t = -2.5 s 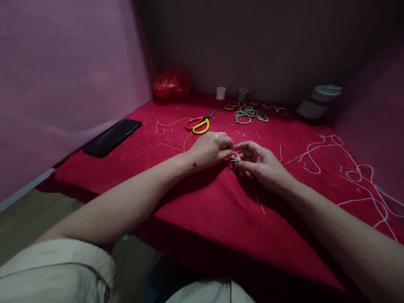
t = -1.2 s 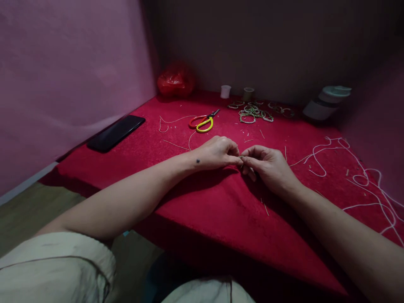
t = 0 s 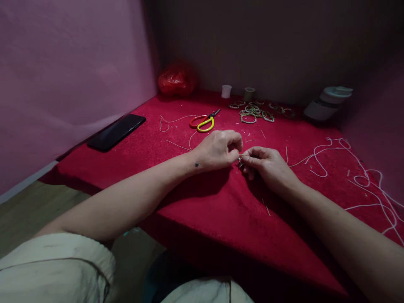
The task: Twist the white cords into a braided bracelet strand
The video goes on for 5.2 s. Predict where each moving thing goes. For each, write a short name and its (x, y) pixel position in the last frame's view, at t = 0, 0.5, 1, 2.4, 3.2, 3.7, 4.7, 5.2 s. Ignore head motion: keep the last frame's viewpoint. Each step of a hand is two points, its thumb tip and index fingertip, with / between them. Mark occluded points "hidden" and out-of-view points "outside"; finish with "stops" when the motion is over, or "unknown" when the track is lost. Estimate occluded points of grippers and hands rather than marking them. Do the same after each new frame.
left hand: (233, 151)/(239, 154) (238, 157)/(236, 160) (231, 155)/(232, 159) (226, 169)/(227, 169) (230, 165)/(227, 168) (232, 167)/(226, 171) stops
right hand: (240, 157)/(244, 162) (241, 156)/(245, 162) (240, 157)/(242, 156) (246, 167)/(240, 163) (256, 159)/(252, 159) (260, 160)/(258, 163) (266, 165)/(261, 170) (255, 159)/(249, 153)

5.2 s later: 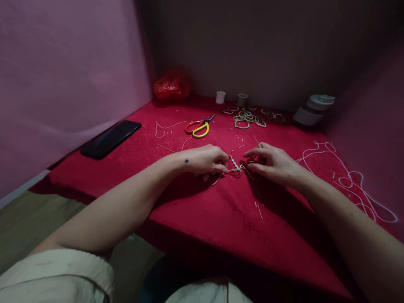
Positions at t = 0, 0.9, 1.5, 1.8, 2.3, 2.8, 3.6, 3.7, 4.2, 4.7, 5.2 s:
left hand: (228, 172)/(223, 176) (227, 172)/(222, 176) (228, 172)/(223, 175) (229, 172)/(222, 175) (229, 173)/(222, 176) (228, 172)/(222, 176) (229, 172)/(222, 176) (229, 172)/(222, 176) (225, 173)/(219, 177) (221, 172)/(214, 176) (224, 181)/(221, 187)
right hand: (248, 164)/(243, 158) (263, 174)/(264, 179) (260, 172)/(260, 175) (260, 172)/(260, 176) (250, 180)/(249, 186) (251, 167)/(249, 169) (253, 168)/(250, 172) (254, 168)/(251, 171) (257, 175)/(258, 178) (269, 183)/(272, 188) (270, 186)/(276, 192)

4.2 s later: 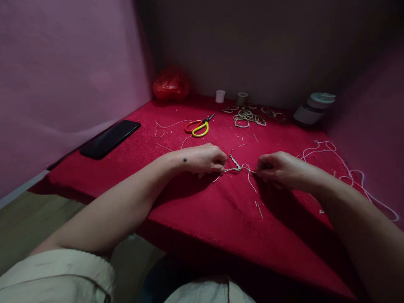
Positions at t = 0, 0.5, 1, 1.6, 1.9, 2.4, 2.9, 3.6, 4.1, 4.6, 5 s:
left hand: (225, 172)/(219, 176) (220, 172)/(214, 175) (224, 181)/(221, 186) (232, 176)/(227, 174) (229, 167)/(229, 170) (228, 166)/(229, 169) (227, 166)/(226, 169) (225, 167)/(224, 171) (223, 173)/(223, 176) (226, 173)/(224, 176) (228, 172)/(226, 174)
right hand: (257, 174)/(258, 177) (269, 182)/(272, 187) (270, 185)/(276, 191) (242, 171)/(239, 172) (241, 170)/(240, 172) (240, 170)/(240, 173) (237, 168)/(234, 169) (236, 168)/(236, 172) (240, 175)/(238, 180) (240, 174)/(238, 178) (237, 173)/(236, 176)

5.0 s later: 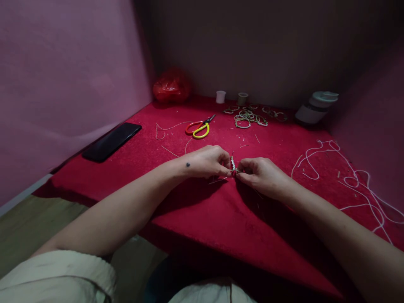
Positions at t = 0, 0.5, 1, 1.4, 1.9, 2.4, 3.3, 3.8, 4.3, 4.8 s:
right hand: (239, 175)/(238, 178) (241, 175)/(237, 172) (238, 173)/(240, 177) (237, 170)/(238, 172) (236, 171)/(236, 176) (237, 175)/(239, 181) (236, 174)/(235, 180) (234, 174)/(236, 180) (235, 173)/(235, 180) (239, 171)/(235, 166)

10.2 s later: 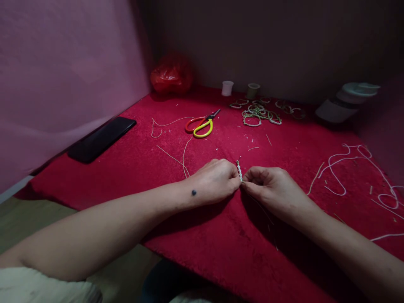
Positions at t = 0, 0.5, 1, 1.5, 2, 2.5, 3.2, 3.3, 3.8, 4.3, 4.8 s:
left hand: (239, 181)/(234, 192) (238, 178)/(233, 189) (239, 177)/(234, 188) (241, 178)/(235, 188) (243, 173)/(238, 184) (247, 177)/(236, 187) (242, 179)/(236, 187) (243, 179)/(236, 188) (243, 179)/(236, 188) (240, 185)/(237, 189) (239, 182)/(236, 188)
right hand: (244, 183)/(247, 191) (244, 181)/(246, 189) (245, 181)/(245, 187) (243, 177)/(246, 184) (241, 176)/(246, 185) (241, 177)/(248, 183) (243, 178)/(250, 184) (242, 178)/(248, 183) (241, 177)/(248, 185) (243, 182)/(248, 185) (245, 181)/(248, 188)

